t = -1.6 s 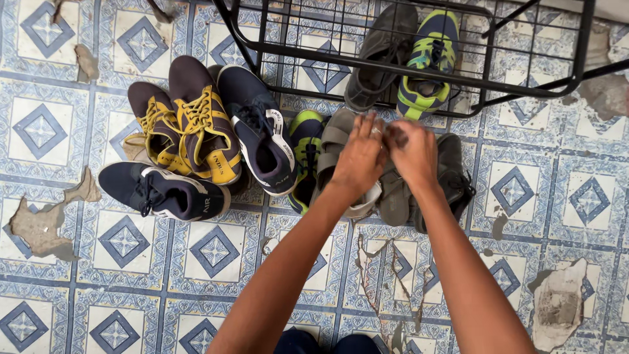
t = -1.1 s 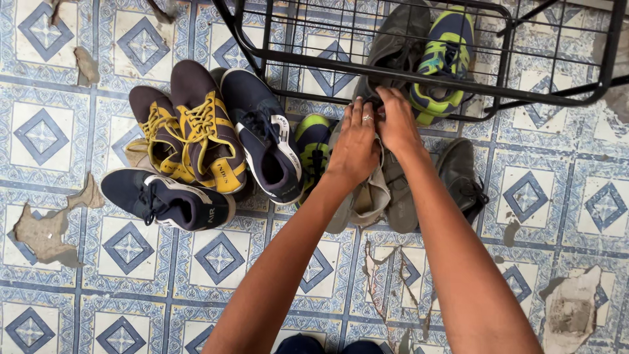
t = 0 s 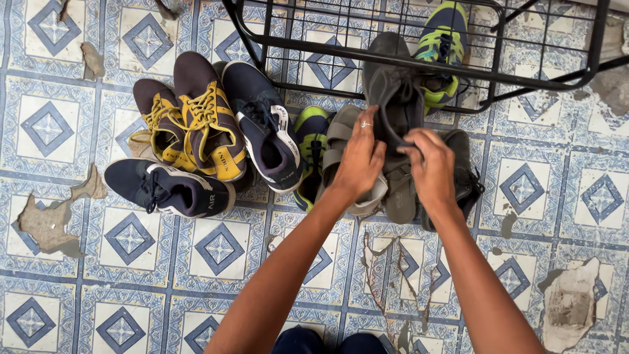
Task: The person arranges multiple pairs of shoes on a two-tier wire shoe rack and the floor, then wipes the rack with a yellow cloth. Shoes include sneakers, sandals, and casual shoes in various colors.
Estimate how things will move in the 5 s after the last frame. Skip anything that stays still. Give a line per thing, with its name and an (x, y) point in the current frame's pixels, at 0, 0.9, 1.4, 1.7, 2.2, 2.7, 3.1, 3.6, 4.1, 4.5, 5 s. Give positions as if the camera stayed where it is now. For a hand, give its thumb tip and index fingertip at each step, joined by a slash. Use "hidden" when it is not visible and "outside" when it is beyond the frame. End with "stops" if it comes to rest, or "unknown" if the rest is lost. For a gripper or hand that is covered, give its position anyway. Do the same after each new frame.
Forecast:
dark grey lace-up shoe: (393, 93) (395, 160) (396, 162) (394, 163) stops
navy and lime green sneaker: (439, 54) (439, 54) (439, 54) (439, 54) (439, 54) (437, 62) (439, 59) (445, 65) (444, 79) (440, 96) (433, 127)
left hand: (378, 144)/(371, 103) (389, 198)/(384, 166) (388, 201)/(385, 173) (386, 198)/(386, 173) (390, 186)/(395, 158) (405, 148)/(406, 111) (406, 149)/(405, 112) (405, 152)/(405, 115) (405, 159)/(405, 122) (405, 161)/(406, 122) (390, 177)/(396, 132)
right hand: (412, 149)/(408, 137) (407, 214)/(406, 205) (395, 213)/(403, 206) (399, 200)/(407, 203) (424, 129)/(436, 130) (416, 107)/(432, 90) (417, 107)/(430, 92) (431, 112)/(444, 101) (433, 119)/(443, 106) (428, 139)/(442, 128) (425, 174)/(432, 160)

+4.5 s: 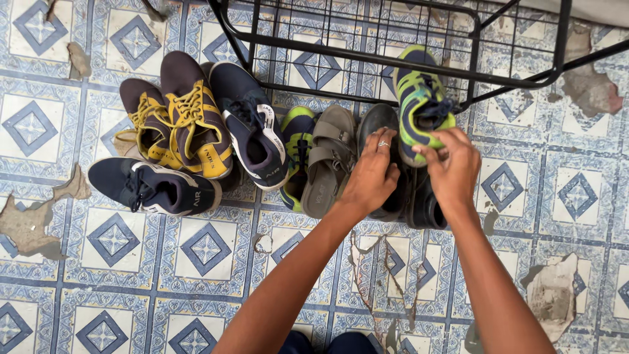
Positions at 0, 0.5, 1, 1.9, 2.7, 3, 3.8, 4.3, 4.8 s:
navy and lime green sneaker: (423, 104) (416, 134) (411, 158) (500, 226) (433, 44) outside outside outside outside
left hand: (392, 167)/(392, 129) (377, 183)/(382, 139) (371, 191)/(378, 153) (397, 211)/(418, 179) (351, 93)/(356, 42) (334, 40)/outside (357, 10)/outside outside outside
right hand: (413, 146)/(426, 135) (410, 180)/(417, 165) (404, 207)/(409, 191) (448, 263)/(458, 241) (411, 148)/(414, 119) (379, 60)/(383, 26) outside outside outside

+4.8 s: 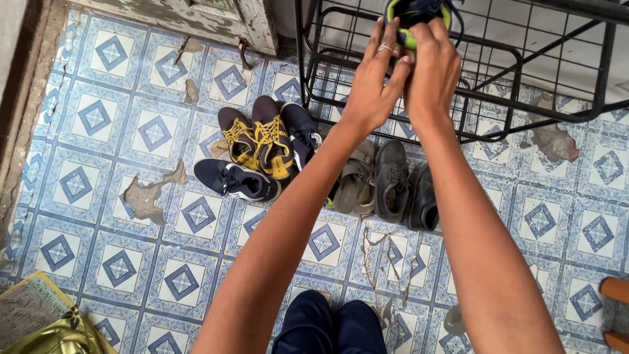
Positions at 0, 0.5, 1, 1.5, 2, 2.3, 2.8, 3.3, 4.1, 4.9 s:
navy and lime green sneaker: (418, 17) (419, 25) (398, 43) stops
navy and lime green sneaker: (330, 197) (330, 197) (330, 197) (330, 197) (330, 197) (330, 197) (330, 197) (337, 152) (335, 169) (333, 182)
left hand: (406, 60)/(392, 16) (401, 70)/(387, 31) (371, 127)/(370, 106) (349, 154)/(350, 142) (340, 169)/(341, 161) (338, 177)/(338, 169) (329, 191)/(333, 177) (323, 201)/(332, 192) (325, 210)/(331, 202) (325, 221)/(334, 201)
right hand: (412, 48)/(412, 35) (406, 70)/(410, 33) (376, 131)/(375, 109) (356, 161)/(354, 143) (348, 179)/(345, 160) (346, 185)/(343, 168) (339, 193)/(338, 178) (341, 204)/(337, 184) (348, 208)/(344, 208) (348, 217)/(344, 204)

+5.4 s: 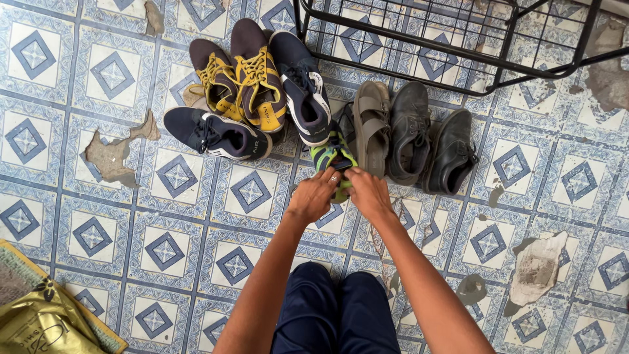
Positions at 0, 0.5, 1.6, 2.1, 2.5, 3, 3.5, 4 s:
navy and lime green sneaker: (333, 161) (332, 168) (334, 174) (337, 177) (339, 179) (340, 184) (336, 181) (335, 180)
left hand: (328, 195)/(335, 180) (334, 195)/(335, 183) (337, 198)/(336, 186) (339, 202)/(339, 187) (341, 202)/(343, 188) (340, 206)/(345, 192) (337, 208)/(344, 195) (325, 216)/(340, 199)
right hand: (352, 189)/(348, 177) (349, 194)/(348, 182) (352, 197)/(351, 184) (355, 200)/(353, 186) (356, 202)/(354, 188) (358, 161)/(354, 153) (346, 147)/(334, 140) (341, 148)/(336, 147)

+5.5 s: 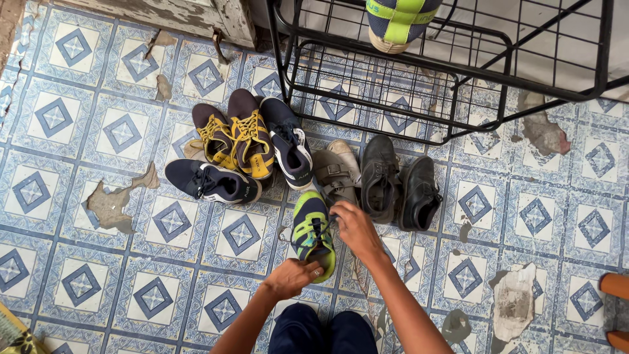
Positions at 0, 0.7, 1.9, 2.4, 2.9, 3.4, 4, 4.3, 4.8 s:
navy and lime green sneaker: (313, 234) (304, 208) (313, 203) stops
left hand: (299, 277)/(319, 270) (298, 242)/(316, 232) (311, 245)/(313, 215) (317, 247)/(315, 213) stops
right hand: (342, 218)/(332, 211) (331, 206)/(337, 203) (330, 219)/(328, 203) (330, 220)/(330, 203) (331, 221)/(329, 206) stops

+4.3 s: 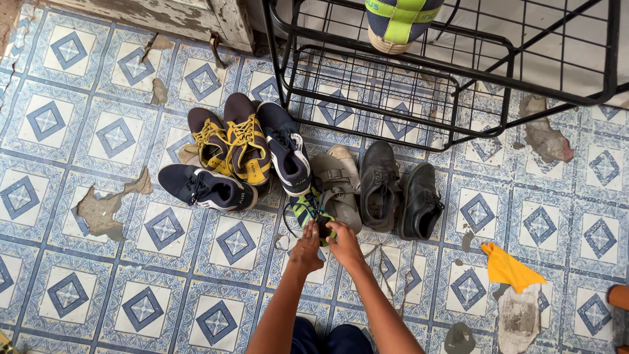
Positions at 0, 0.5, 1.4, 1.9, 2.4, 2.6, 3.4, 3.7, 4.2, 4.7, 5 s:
right hand: (328, 238)/(328, 224) (329, 239)/(328, 225) (330, 237)/(330, 223) (341, 231)/(340, 220) (367, 232)/(366, 223) (384, 236)/(384, 228) (450, 258)/(452, 254) (467, 269)/(475, 268) (486, 270)/(528, 270) (478, 264)/(506, 244) (479, 261)/(494, 250)

